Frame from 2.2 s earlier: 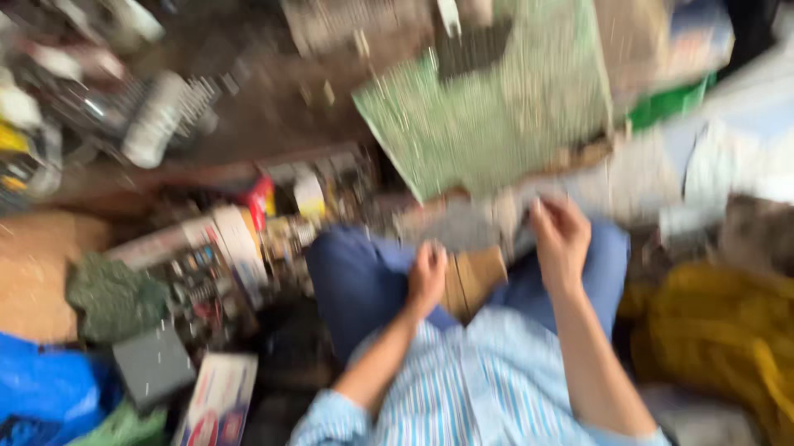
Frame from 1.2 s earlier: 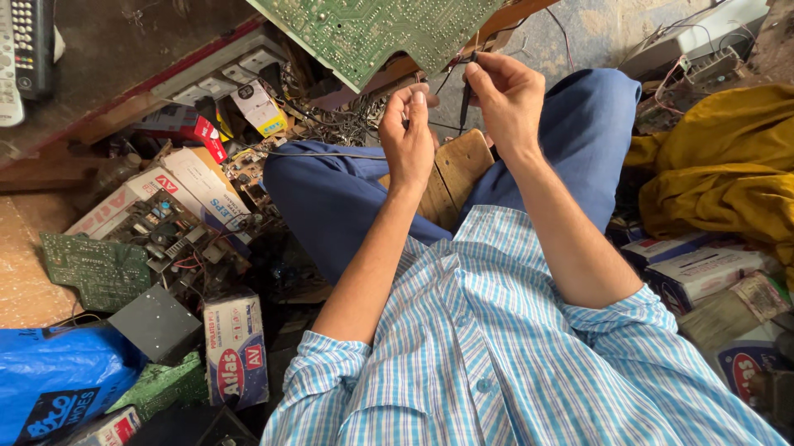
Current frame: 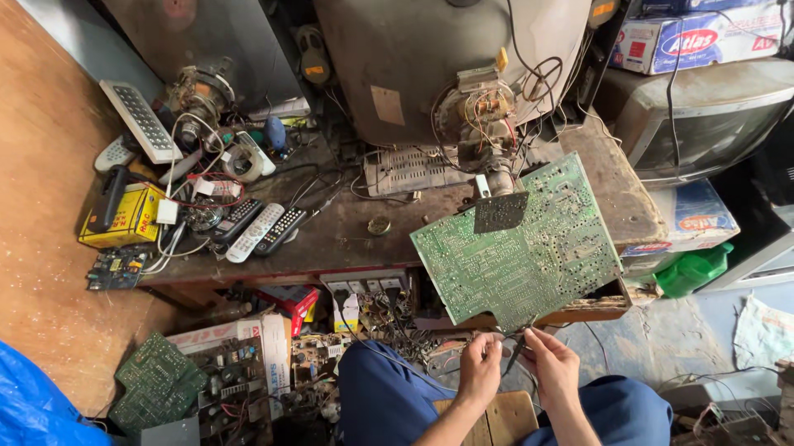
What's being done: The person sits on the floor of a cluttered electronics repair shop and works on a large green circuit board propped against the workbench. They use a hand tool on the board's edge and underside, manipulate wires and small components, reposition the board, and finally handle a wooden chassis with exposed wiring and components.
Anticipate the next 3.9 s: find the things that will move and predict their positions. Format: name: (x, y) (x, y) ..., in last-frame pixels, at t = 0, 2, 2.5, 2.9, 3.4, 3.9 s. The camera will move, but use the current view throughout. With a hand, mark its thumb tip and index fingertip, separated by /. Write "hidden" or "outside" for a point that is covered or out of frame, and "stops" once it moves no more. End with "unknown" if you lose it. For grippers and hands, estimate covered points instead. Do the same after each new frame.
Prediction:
black test probe with lead: (516, 351) hidden hidden hidden (594, 388) (581, 393)
black test probe with lead: (485, 354) (356, 416) (386, 415) (375, 442) (520, 383) (545, 381)
left hand: (499, 342)/(503, 341) (367, 404)/(369, 394) (409, 417)/(392, 410) outside (534, 387)/(531, 371) (550, 390)/(547, 371)

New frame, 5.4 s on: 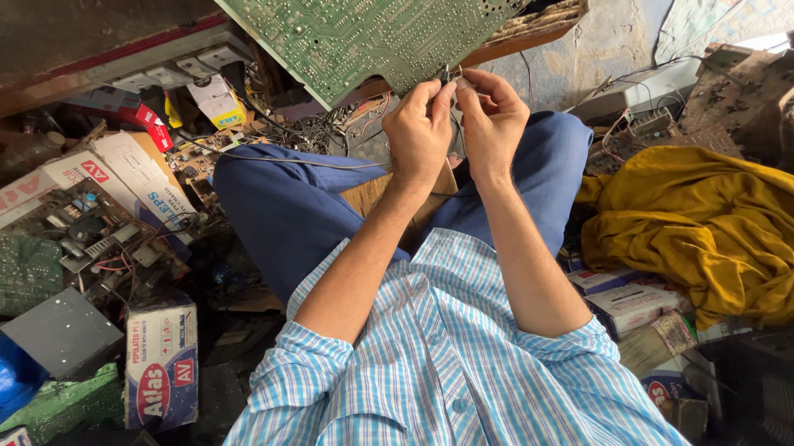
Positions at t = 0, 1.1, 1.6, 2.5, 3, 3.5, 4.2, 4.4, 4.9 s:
black test probe with lead: (462, 84) (461, 68) (461, 62) (462, 56) (461, 56) (462, 55) (462, 50) stops
black test probe with lead: (444, 81) (445, 68) (446, 64) (447, 59) (447, 58) (448, 57) (447, 51) stops
left hand: (450, 85)/(441, 86) (451, 68)/(443, 83) (451, 62)/(445, 68) (453, 60)/(445, 67) (453, 59)/(446, 65) (455, 59)/(446, 64) (454, 54)/(446, 59) stops
right hand: (463, 84)/(465, 75) (460, 69)/(463, 58) (463, 61)/(463, 48) (463, 57)/(464, 47) (464, 57)/(465, 46) (464, 58)/(465, 45) (465, 51)/(466, 41) stops

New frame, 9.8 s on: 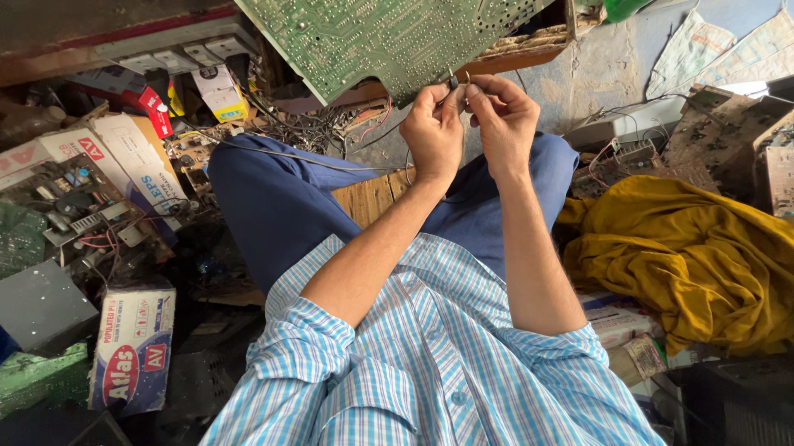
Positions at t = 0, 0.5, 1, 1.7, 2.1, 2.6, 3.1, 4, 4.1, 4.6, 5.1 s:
black test probe with lead: (469, 92) (465, 91) (462, 88) (462, 84) stops
right hand: (472, 89)/(473, 80) (469, 89)/(469, 80) (467, 85)/(465, 78) (467, 82)/(465, 74) (467, 76)/(466, 65) (468, 75)/(466, 65) (468, 76)/(466, 66) (468, 75)/(466, 64) (467, 75)/(465, 65) (467, 74)/(465, 64) (472, 78)/(471, 68)

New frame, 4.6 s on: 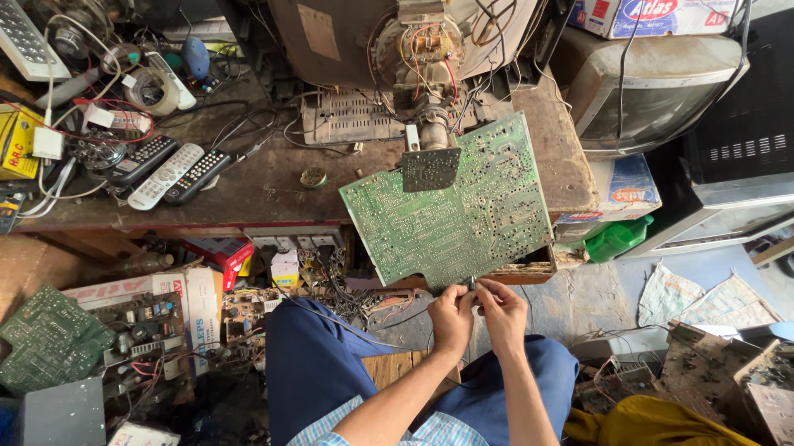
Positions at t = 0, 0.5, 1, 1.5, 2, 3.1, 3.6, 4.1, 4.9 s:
black test probe with lead: (475, 289) (479, 291) (476, 298) (475, 299) (473, 298) (494, 310) (498, 309) (502, 311) (496, 305)
black test probe with lead: (469, 289) (470, 294) (467, 297) (468, 299) (466, 298) (477, 311) (456, 334) (405, 336) (389, 360)
left hand: (471, 290)/(471, 293) (469, 293)/(467, 294) (467, 300)/(465, 301) (468, 301)/(467, 302) (467, 304)/(466, 304) (479, 316)/(475, 318) (461, 341)/(460, 337) (411, 341)/(406, 333) (397, 362)/(389, 359)
right hand: (480, 288)/(479, 281) (483, 291)/(483, 284) (480, 298)/(480, 293) (479, 296)/(478, 292) (479, 298)/(477, 294) (497, 305)/(498, 298) (497, 304)/(500, 298) (500, 311)/(506, 298) (495, 305)/(499, 300)

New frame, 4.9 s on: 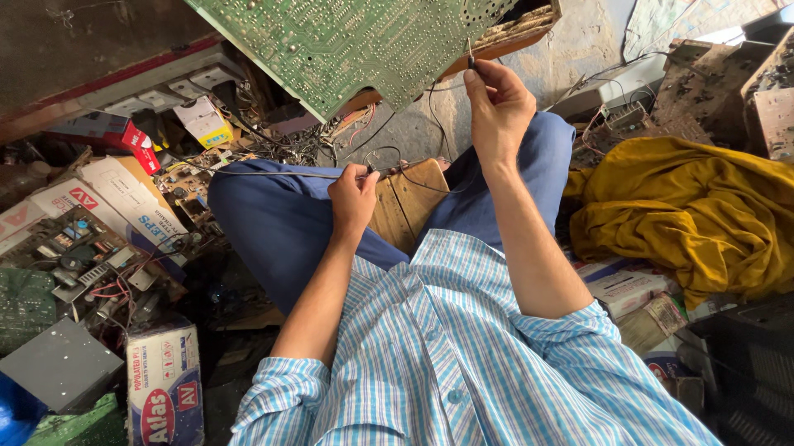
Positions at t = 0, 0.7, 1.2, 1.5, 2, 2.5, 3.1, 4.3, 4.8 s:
black test probe with lead: (473, 72) (448, 100) (458, 95) (456, 94) (446, 99) (454, 90) (454, 87) (386, 201) hidden
black test probe with lead: (367, 173) (370, 174) (369, 173) (369, 173) (371, 172) (376, 154) (378, 152) (362, 224) hidden
left hand: (376, 173)/(367, 173) (379, 173)/(368, 172) (378, 172)/(368, 173) (378, 172)/(368, 172) (380, 172)/(370, 172) (384, 153)/(373, 156) (387, 151)/(375, 154) (375, 242)/(370, 224) unknown
right hand: (471, 72)/(476, 64) (459, 74)/(458, 71) (462, 75)/(463, 68) (462, 73)/(462, 68) (461, 72)/(459, 69) (466, 57)/(465, 51) (469, 51)/(469, 48) (408, 191)/(402, 146) (437, 199)/(433, 169)

